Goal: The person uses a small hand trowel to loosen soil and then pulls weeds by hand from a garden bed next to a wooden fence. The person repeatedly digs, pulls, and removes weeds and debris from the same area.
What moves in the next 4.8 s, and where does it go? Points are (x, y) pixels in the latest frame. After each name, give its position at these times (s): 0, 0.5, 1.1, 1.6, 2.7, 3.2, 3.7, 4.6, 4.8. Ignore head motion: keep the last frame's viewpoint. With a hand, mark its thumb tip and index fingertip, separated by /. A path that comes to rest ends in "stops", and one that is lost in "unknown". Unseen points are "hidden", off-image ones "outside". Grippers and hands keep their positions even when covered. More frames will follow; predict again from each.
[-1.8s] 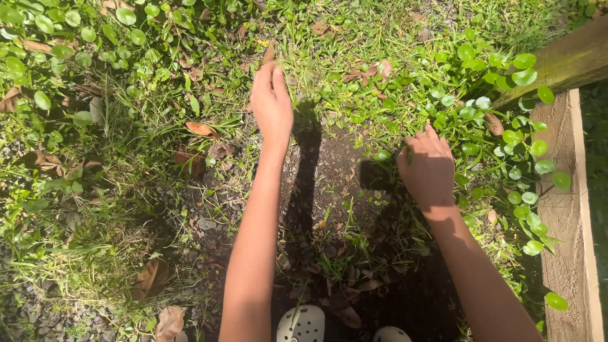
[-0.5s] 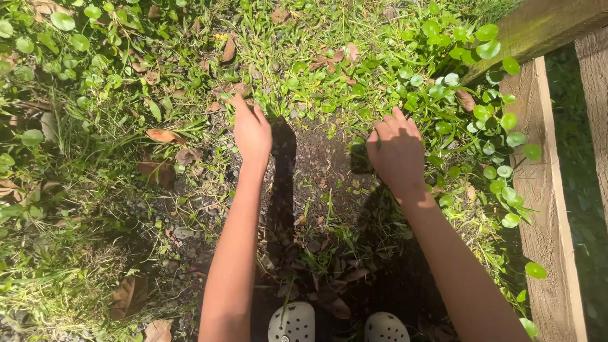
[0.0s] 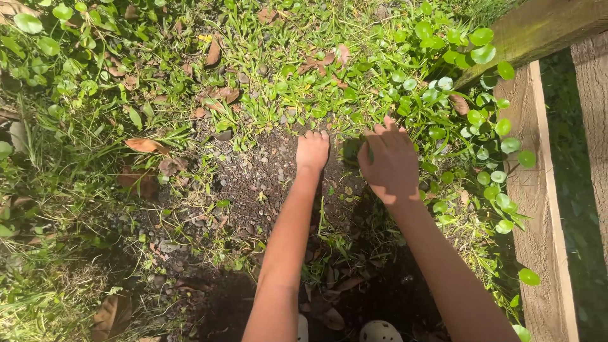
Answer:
teal-handled hand cultivator with curved tines: hidden hidden (366, 147) (361, 147) (359, 147) (364, 150) (407, 155) (407, 142) (418, 163)
left hand: (323, 142)/(323, 135) (320, 156)/(324, 154) (322, 158)/(320, 162) (266, 147)/(266, 147) (209, 152)/(188, 135) (353, 161)/(348, 159) (341, 156)/(338, 155) (335, 173)/(340, 163) (341, 166)/(339, 164)
right hand: (365, 146)/(366, 139) (368, 144)/(368, 136) (374, 138)/(371, 128) (367, 136)/(366, 127) (363, 143)/(366, 135) (369, 154)/(363, 138) (425, 168)/(424, 159) (399, 164)/(403, 159) (438, 183)/(438, 180)

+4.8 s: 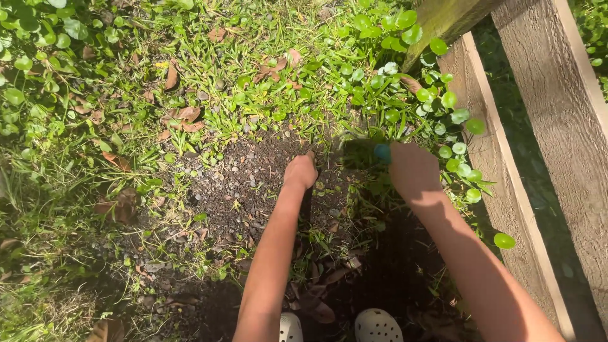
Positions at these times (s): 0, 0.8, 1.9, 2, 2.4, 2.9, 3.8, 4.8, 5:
teal-handled hand cultivator with curved tines: (376, 150) (376, 151) (366, 146) (364, 145) (373, 153) (374, 149) (355, 153) (324, 160) (316, 161)
left hand: (314, 165)/(314, 164) (318, 155)/(318, 159) (308, 177)/(308, 186) (301, 197)/(300, 203) (265, 117)/(251, 105) (296, 182)/(297, 179) (270, 140)/(272, 137) (257, 193)/(248, 187) (307, 224)/(290, 217)
right hand: (397, 166)/(398, 163) (364, 148)/(372, 137) (363, 148)/(365, 139) (363, 148)/(365, 140) (370, 154)/(372, 146) (368, 149)/(371, 141) (345, 153)/(348, 143) (336, 164)/(339, 164) (318, 159)/(328, 153)

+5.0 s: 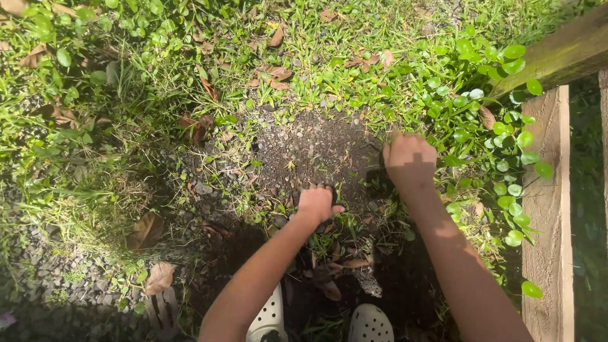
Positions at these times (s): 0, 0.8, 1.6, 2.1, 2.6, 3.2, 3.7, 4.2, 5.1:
teal-handled hand cultivator with curved tines: (384, 147) (381, 146) (364, 145) (393, 158) (406, 164) (381, 158) (360, 153) (363, 158) (356, 166)
dark round stone: hidden hidden hidden hidden hidden hidden (295, 201) (305, 177) (317, 151)
left hand: (341, 209)/(326, 198) (298, 205)/(298, 205) (304, 234)/(304, 219) (325, 215)/(322, 205) (318, 232)/(317, 230) (301, 181)/(290, 169) (282, 208)/(283, 208) (301, 193)/(301, 182) (322, 161)/(325, 159)
right hand: (388, 145)/(397, 144) (385, 143)/(393, 141) (366, 149)/(370, 145) (404, 148)/(402, 139) (425, 160)/(424, 151) (359, 138)/(372, 114) (352, 152)/(360, 149) (379, 180)/(379, 178) (352, 168)/(360, 172)

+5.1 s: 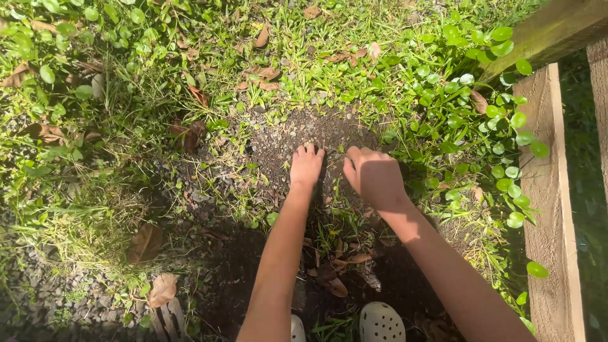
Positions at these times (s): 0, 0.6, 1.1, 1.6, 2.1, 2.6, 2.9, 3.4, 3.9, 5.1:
teal-handled hand cultivator with curved tines: (350, 159) (344, 158) (327, 170) (333, 158) (334, 156) (331, 159) (332, 157) (332, 161) (336, 157) (333, 155)
dark round stone: (310, 148) (152, 125) (111, 109) stops
left hand: (316, 158)/(319, 156) (197, 166)/(150, 150) (302, 214)/(299, 208) (262, 181)/(260, 178) (274, 197)/(277, 193) (262, 139)/(248, 119) (283, 204)/(283, 207) (276, 227)/(278, 227) (274, 162)/(275, 157) (284, 151)/(272, 129)
right hand: (346, 161)/(354, 164) (343, 155)/(350, 152) (320, 169)/(326, 165) (329, 156)/(331, 151) (329, 153)/(330, 148) (323, 155)/(327, 152) (323, 153)/(328, 148) (324, 160)/(329, 155) (325, 155)/(330, 149) (326, 148)/(329, 144)

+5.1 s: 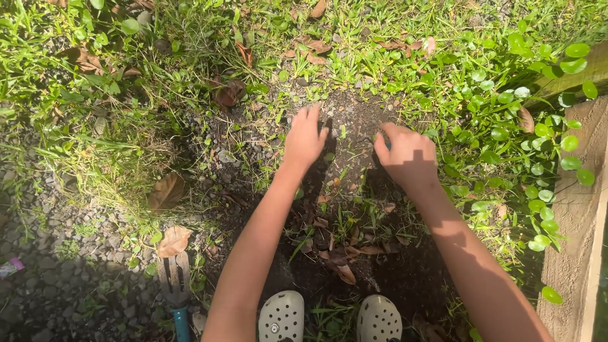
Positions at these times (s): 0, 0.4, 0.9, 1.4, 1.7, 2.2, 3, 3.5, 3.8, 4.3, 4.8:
left hand: (326, 128)/(319, 104) (322, 173)/(326, 173) (325, 169)/(327, 168) (329, 176)/(329, 176) (328, 174)/(329, 171) (317, 175)/(317, 170) (326, 168)/(330, 170) (326, 177)/(326, 176) (325, 178)/(325, 176) (324, 183)/(322, 178) (324, 165)/(327, 162)

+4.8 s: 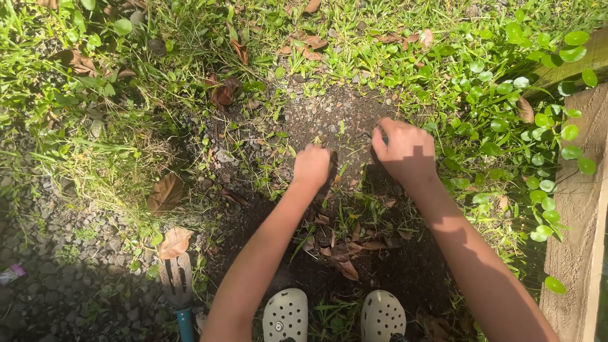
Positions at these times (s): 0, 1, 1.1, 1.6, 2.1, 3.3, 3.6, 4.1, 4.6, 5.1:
left hand: (323, 164)/(325, 160) (297, 117)/(294, 112) (291, 152)/(291, 153) (277, 164)/(279, 164) (273, 185)/(275, 184) (197, 185)/(186, 176) (278, 165)/(277, 157) (289, 174)/(286, 170) (294, 169)/(294, 163) (290, 170)/(294, 166)

